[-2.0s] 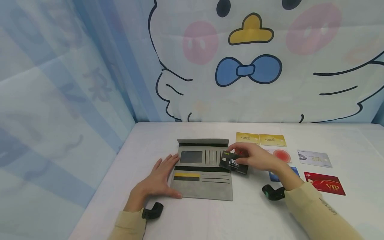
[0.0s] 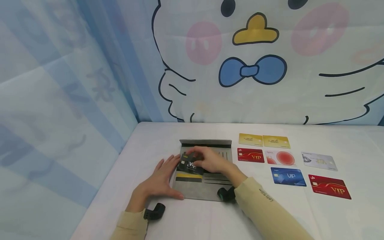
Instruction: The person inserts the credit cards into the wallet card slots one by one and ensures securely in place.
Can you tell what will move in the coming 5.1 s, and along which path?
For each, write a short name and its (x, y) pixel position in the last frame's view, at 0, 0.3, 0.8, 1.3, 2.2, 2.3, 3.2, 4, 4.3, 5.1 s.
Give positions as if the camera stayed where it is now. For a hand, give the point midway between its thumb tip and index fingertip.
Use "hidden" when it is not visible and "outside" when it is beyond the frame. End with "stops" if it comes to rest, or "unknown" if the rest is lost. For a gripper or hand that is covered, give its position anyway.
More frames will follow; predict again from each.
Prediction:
black VIP card: (191, 165) (191, 166) (190, 167) (190, 169) (189, 171) stops
right hand: (191, 158) (190, 160) (188, 162) (188, 163) (188, 167) (188, 168) (189, 169) (189, 167) (189, 165) (206, 163)

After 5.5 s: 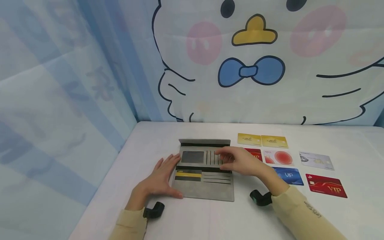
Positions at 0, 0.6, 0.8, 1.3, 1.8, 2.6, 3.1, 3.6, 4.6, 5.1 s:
blue VIP card: (287, 176) (287, 176) (287, 176) (287, 176) (287, 176) (288, 176) (289, 176) (286, 175) (260, 167) (246, 167)
right hand: (218, 161) (240, 161) (247, 161) (262, 163) (271, 166) (278, 172) (279, 172) (277, 167) (254, 159) (240, 158)

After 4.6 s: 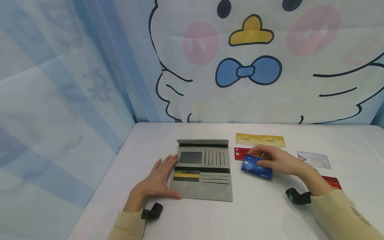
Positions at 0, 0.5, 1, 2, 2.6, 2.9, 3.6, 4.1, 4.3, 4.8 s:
blue VIP card: (257, 167) (243, 166) (229, 167) (214, 174) (215, 176) (215, 177) (214, 177) (214, 179) stops
right hand: (252, 159) (238, 158) (224, 159) (208, 168) (209, 172) (210, 172) (211, 174) (211, 178) stops

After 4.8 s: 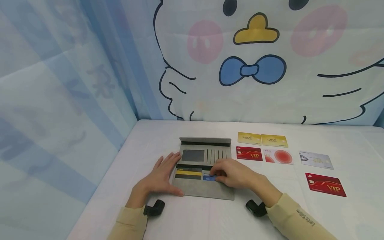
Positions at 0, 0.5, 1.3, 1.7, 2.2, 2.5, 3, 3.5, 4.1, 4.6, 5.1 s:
right hand: (213, 178) (213, 178) (221, 169) (233, 163) (250, 165) (263, 166) (285, 168) (307, 173) (314, 180) (315, 180) (319, 175)

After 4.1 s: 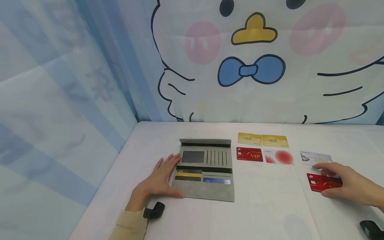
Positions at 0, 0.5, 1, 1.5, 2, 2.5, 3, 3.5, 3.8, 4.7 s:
red VIP card: (326, 184) (329, 185) (332, 186) (314, 179) (283, 173) (258, 169) (240, 170) (221, 168) (215, 167) (215, 172)
right hand: (315, 181) (317, 181) (321, 176) (303, 169) (275, 162) (253, 159) (236, 161) (218, 159) (213, 160) (211, 166)

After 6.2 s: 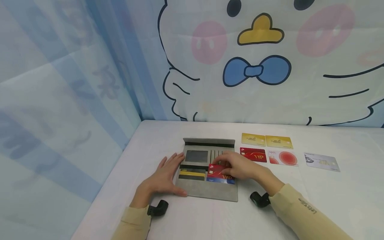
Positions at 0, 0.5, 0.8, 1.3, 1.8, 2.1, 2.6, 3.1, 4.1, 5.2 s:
right hand: (217, 168) (216, 171) (217, 171) (216, 173) (217, 173) (217, 174) (218, 174) (218, 174) (235, 157) (250, 152)

